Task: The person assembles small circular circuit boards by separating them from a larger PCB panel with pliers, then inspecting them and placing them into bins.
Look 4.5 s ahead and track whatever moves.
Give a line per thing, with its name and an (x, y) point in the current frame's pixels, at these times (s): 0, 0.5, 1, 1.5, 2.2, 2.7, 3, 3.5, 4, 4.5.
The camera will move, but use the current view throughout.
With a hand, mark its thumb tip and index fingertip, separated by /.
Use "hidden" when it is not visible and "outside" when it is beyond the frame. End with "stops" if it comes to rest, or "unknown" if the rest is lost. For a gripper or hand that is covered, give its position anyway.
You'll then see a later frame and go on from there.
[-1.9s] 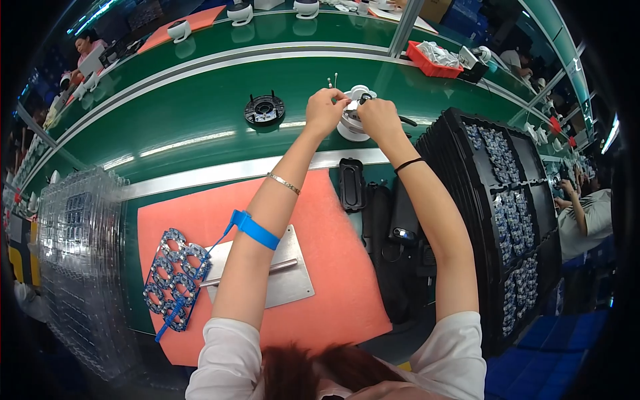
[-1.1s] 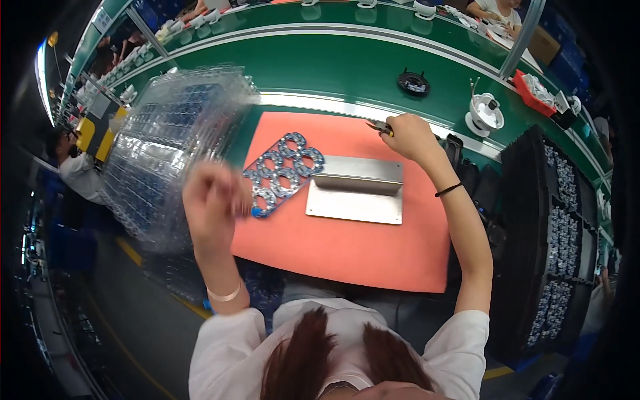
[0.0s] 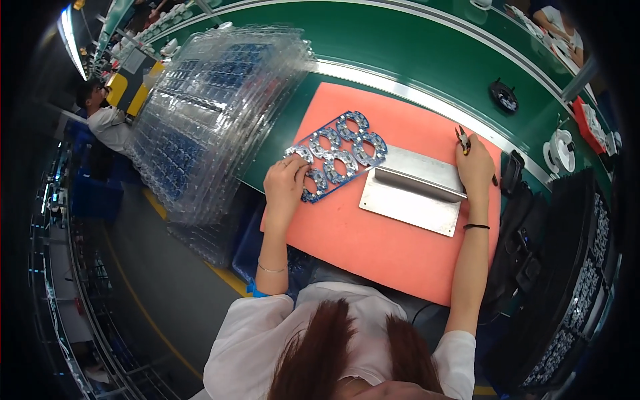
black and yellow cutting pliers: (464, 142) (467, 145) (470, 149) (472, 156) (474, 155) (468, 158) (466, 164) (471, 159) (462, 147) (464, 159)
clear plastic tray: (210, 108) (210, 108) (210, 108) (210, 108) (210, 108) (210, 108) (209, 95) (218, 97) (207, 101) (151, 106)
left hand: (305, 168)/(302, 164) (303, 167)/(302, 167) (301, 175)/(301, 170) (294, 188)/(295, 185) (245, 237)/(245, 232) (151, 233)/(158, 225) (138, 230)/(144, 219) (127, 185)/(142, 181) (123, 173)/(131, 169) (69, 220)/(64, 210)

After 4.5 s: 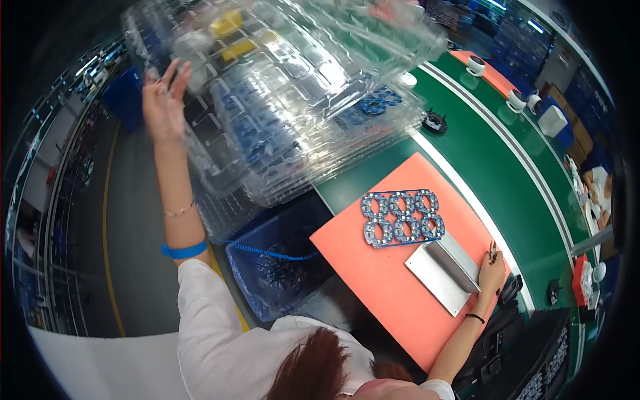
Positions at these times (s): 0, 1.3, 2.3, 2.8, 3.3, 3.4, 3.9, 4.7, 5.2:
black and yellow cutting pliers: (493, 254) (496, 263) (490, 261) (494, 257) (482, 245) (499, 263) (490, 269) stops
clear plastic tray: (280, 65) (178, 190) (217, 175) (213, 182) (222, 200) stops
left hand: (159, 84)/(158, 70) (190, 206)/(185, 204) (242, 176)/(241, 177) (246, 194)/(252, 196) (235, 215)/(237, 214) (260, 207)/(265, 205) (250, 229)/(256, 225) (429, 213)/(429, 210) (429, 217)/(427, 215)
right hand: (488, 252)/(492, 256) (480, 260)/(485, 262) (468, 255)/(475, 243) (474, 250)/(480, 255) (469, 234)/(474, 231) (490, 250)/(492, 254) (489, 268)/(499, 267) (492, 284)/(507, 273) (491, 283)/(506, 272)

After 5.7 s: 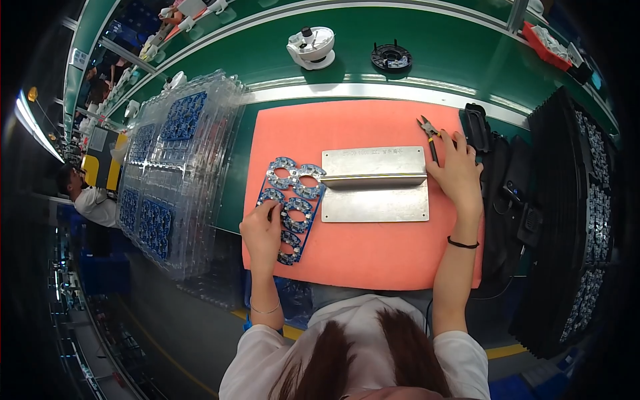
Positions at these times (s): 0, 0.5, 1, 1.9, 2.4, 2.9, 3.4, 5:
black and yellow cutting pliers: (431, 135) (431, 135) (431, 135) (431, 135) (431, 135) (431, 135) (431, 135) (463, 58)
blue six-ring PCB panel: (289, 207) (289, 210) (287, 209) (297, 195) (288, 205) stops
white round camera housing: (312, 47) (312, 47) (312, 47) (312, 47) (312, 47) (312, 47) (312, 47) (392, 65)
left hand: (276, 206)/(275, 205) (241, 280)/(237, 271) (288, 169)/(283, 164) (321, 159)/(314, 162) (301, 167)/(298, 171) (232, 290)/(229, 286) (355, 86)/(370, 86) (385, 23)/(384, 23)

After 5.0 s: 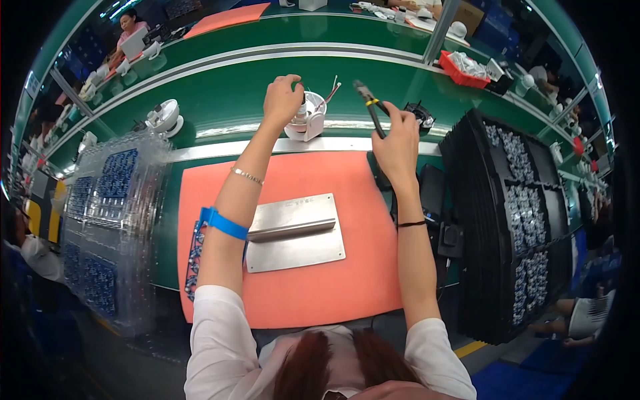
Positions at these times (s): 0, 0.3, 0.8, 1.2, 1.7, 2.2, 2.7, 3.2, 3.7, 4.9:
black and yellow cutting pliers: (372, 103) (340, 100) (347, 107) (355, 106) (372, 92) (356, 116) (263, 187) (218, 277) (218, 281) (283, 262)
white round camera housing: (306, 116) (313, 118) (319, 114) (323, 112) (356, 136) stops
left hand: (298, 80)/(297, 78) (311, 86)/(310, 86) (330, 92)/(326, 89) (340, 87)/(337, 90) (295, 52)/(298, 55) (68, 160)/(72, 152) (67, 333)/(65, 326) unknown
right hand: (379, 130)/(389, 104) (354, 115)/(348, 93) (354, 112)/(355, 101) (361, 111)/(365, 103) (366, 107)/(374, 100) (340, 133)/(344, 131) (235, 243)/(235, 232) (217, 307)/(220, 295) (217, 309)/(214, 294) (235, 281)/(228, 272)

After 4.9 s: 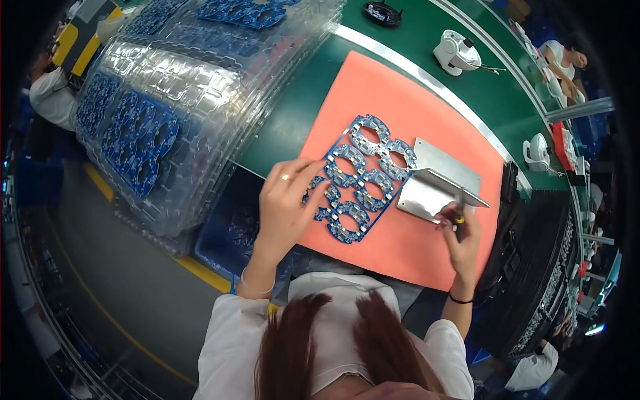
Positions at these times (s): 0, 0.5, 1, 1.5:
black and yellow cutting pliers: (460, 219) (526, 231) (573, 133) (558, 136)
blue six-ring PCB panel: (360, 178) (367, 200) (370, 186) (407, 187)
left hand: (319, 183)/(317, 167) (322, 208)/(323, 200) (358, 179)/(354, 183) (364, 215)/(357, 214)
right hand: (445, 223)/(445, 211) (507, 239)/(509, 222) (564, 141)/(565, 129) (554, 141)/(555, 138)

